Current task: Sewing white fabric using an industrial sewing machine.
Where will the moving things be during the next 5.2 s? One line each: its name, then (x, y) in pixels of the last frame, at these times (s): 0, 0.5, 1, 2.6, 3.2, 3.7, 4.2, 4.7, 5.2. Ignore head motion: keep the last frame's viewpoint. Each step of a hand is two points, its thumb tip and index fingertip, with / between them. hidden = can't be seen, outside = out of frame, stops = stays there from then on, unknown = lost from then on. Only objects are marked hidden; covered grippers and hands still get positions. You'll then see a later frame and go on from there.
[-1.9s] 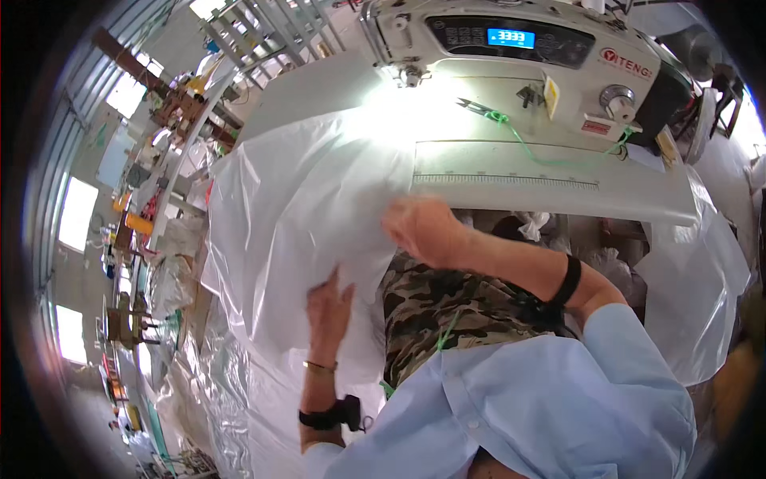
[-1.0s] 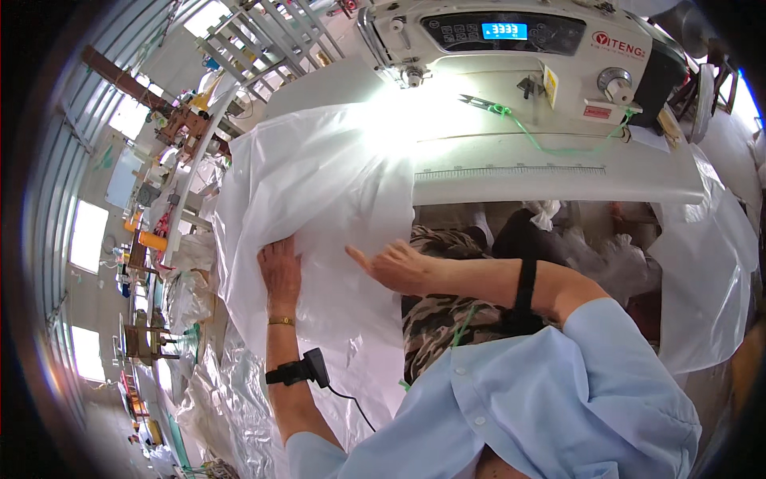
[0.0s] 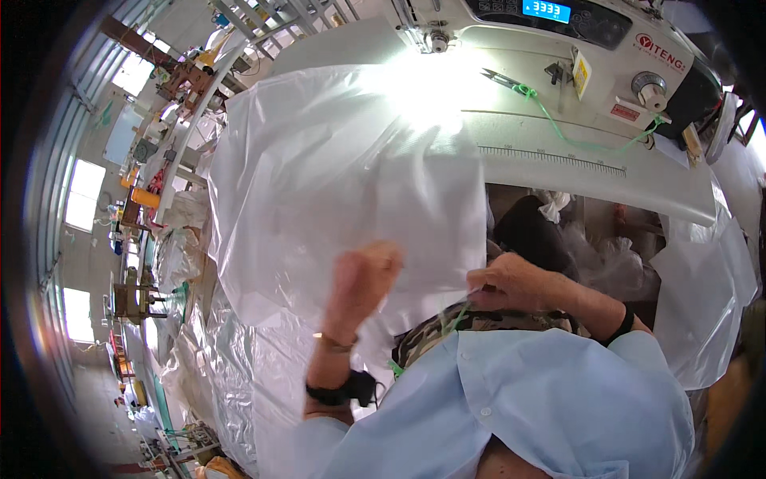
white fabric bag with clear plastic liner: (345, 198) (333, 201) (332, 226) (331, 214) (354, 194) (332, 207) (341, 193) (336, 200) (327, 204)
left hand: (396, 255)/(392, 257) (243, 321)/(231, 312) (258, 341)/(246, 332) (354, 293)/(341, 274) (292, 188)/(278, 154) (283, 168)/(288, 138) (322, 195)/(321, 195) (285, 91)/(281, 105) (307, 113)/(292, 126)
right hand: (480, 293)/(478, 287) (521, 299)/(525, 301) (490, 304)/(493, 306) (501, 287)/(499, 289) (397, 147)/(404, 132) (337, 172)/(348, 169) (335, 286)/(330, 275) (412, 95)/(417, 100) (393, 117)/(392, 118)

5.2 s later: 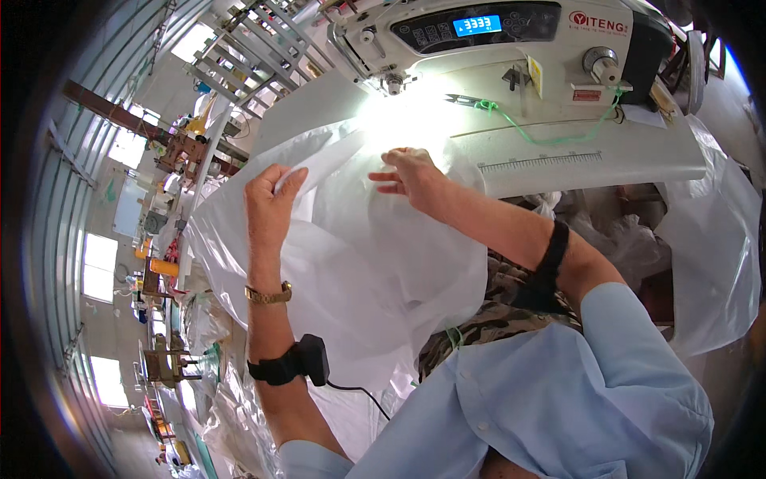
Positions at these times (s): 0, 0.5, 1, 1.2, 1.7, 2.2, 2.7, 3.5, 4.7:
white fabric bag with clear plastic liner: (337, 245) (340, 252) (339, 252) (347, 247) (339, 240) (353, 242) (355, 276) (356, 247) (343, 261)
left hand: (304, 169)/(294, 182) (311, 177)/(302, 188) (305, 187)/(292, 186) (304, 189)/(290, 189) (411, 242)/(405, 230) (325, 327)/(322, 319) (313, 446)/(313, 442) (388, 302)/(374, 299) (243, 301)/(247, 316)
right hand: (381, 157)/(382, 157) (353, 210)/(349, 215) (355, 191)/(355, 198) (420, 188)/(417, 191) (441, 272)/(443, 287) (488, 252)/(487, 265) (499, 235)/(485, 241) (475, 250)/(482, 242) (363, 221)/(362, 233)

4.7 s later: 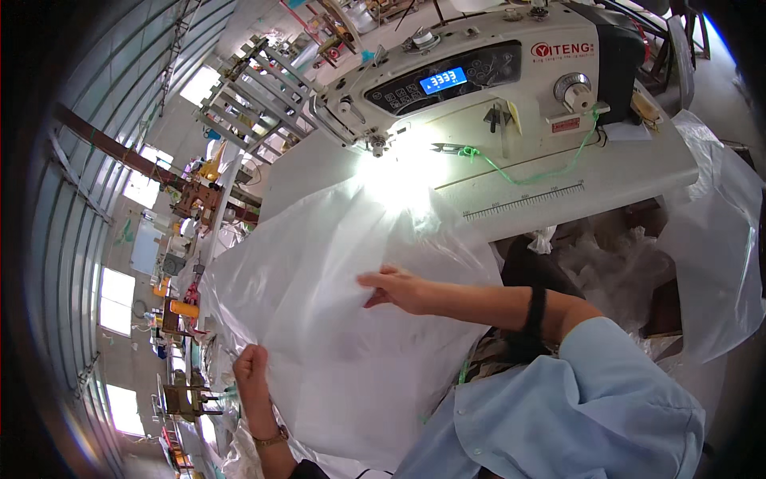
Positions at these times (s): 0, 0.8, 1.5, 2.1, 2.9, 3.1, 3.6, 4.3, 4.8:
white fabric bag with clear plastic liner: (345, 311) (357, 294) (360, 297) (349, 297) (355, 285) (353, 288) (354, 289) (350, 287) (334, 299)
left hand: (257, 348)/(262, 361) (407, 302)/(395, 296) (422, 289)/(418, 296) (414, 293)/(414, 301) (397, 289)/(405, 295) (394, 282)/(399, 292) (385, 280)/(386, 289) (383, 274)/(384, 279) (398, 272)/(401, 282)
right hand: (359, 275)/(361, 285) (437, 322)/(437, 315) (479, 283)/(487, 274) (417, 309)/(425, 302) (418, 332)/(419, 323) (417, 285)/(422, 282) (400, 293)/(399, 297) (421, 298)/(423, 290) (446, 300)/(455, 294)

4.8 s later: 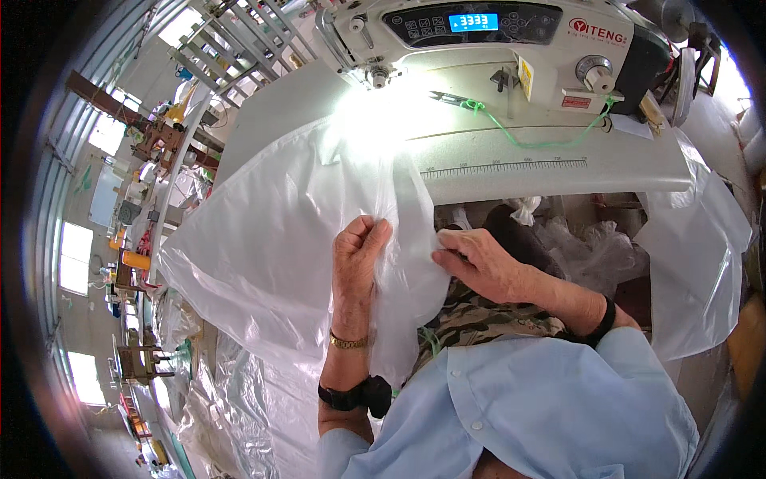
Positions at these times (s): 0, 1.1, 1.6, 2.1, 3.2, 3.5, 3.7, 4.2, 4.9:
white fabric bag with clear plastic liner: (305, 245) (268, 183) (285, 218) (289, 229) (287, 233) (289, 231) (284, 228) (286, 228) (294, 237)
left hand: (384, 220)/(386, 232) (344, 179)/(332, 186) (369, 262)/(371, 259) (372, 259)/(372, 254) (388, 254)/(380, 235) (384, 248)/(383, 242) (373, 241)/(368, 234) (377, 258)/(374, 227) (414, 243)/(416, 223)
right hand: (437, 258)/(446, 252) (286, 215)/(280, 214) (395, 257)/(397, 255) (394, 130)/(384, 128) (396, 130)/(393, 124) (396, 131)/(397, 127) (390, 131)/(395, 126) (385, 130)/(391, 129) (397, 141)/(405, 125)

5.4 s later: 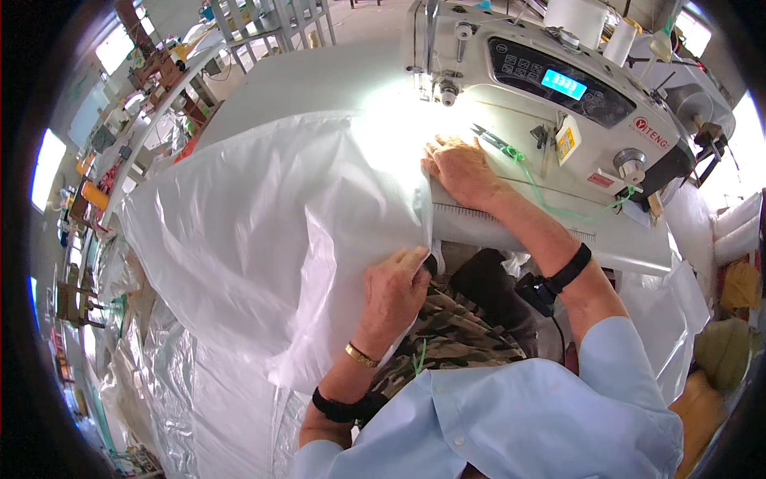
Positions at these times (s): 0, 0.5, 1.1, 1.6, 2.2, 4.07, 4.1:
white fabric bag with clear plastic liner: (285, 234) (284, 227) (279, 207) (265, 196) (257, 196) (264, 197) (264, 199)
left hand: (418, 272)/(425, 250) (408, 249)/(411, 230) (402, 186)/(399, 190) (405, 163)/(405, 157) (407, 163)/(405, 165) stops
right hand: (426, 165)/(434, 159) (424, 154)/(431, 150) (426, 153)/(427, 155) (420, 161)/(424, 156) outside (490, 28)/(471, 19) (490, 27)/(471, 18)

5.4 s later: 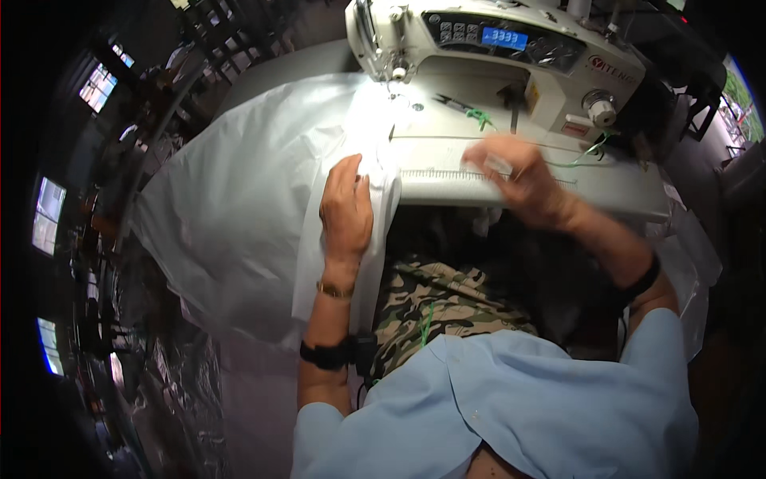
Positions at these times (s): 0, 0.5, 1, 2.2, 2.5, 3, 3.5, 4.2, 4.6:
white fabric bag with clear plastic liner: (269, 204) (272, 217) (273, 219) (327, 237) (318, 233) (325, 242) (318, 238) (339, 235) (338, 247)
left hand: (369, 178)/(359, 158) (303, 191)/(284, 173) (301, 181)/(283, 163) (317, 231)/(295, 206) (303, 289)/(294, 286) (216, 276)/(222, 281) (199, 249)/(208, 256) (274, 268)/(266, 266) (325, 292)/(324, 280)
right hand: (474, 158)/(471, 151) (368, 301)/(375, 306) (368, 278)/(374, 288) (492, 259)/(502, 259) (378, 264)/(369, 252) (323, 281)/(314, 273) (286, 221)/(279, 215) (324, 361)/(324, 348) (377, 343)/(385, 332)

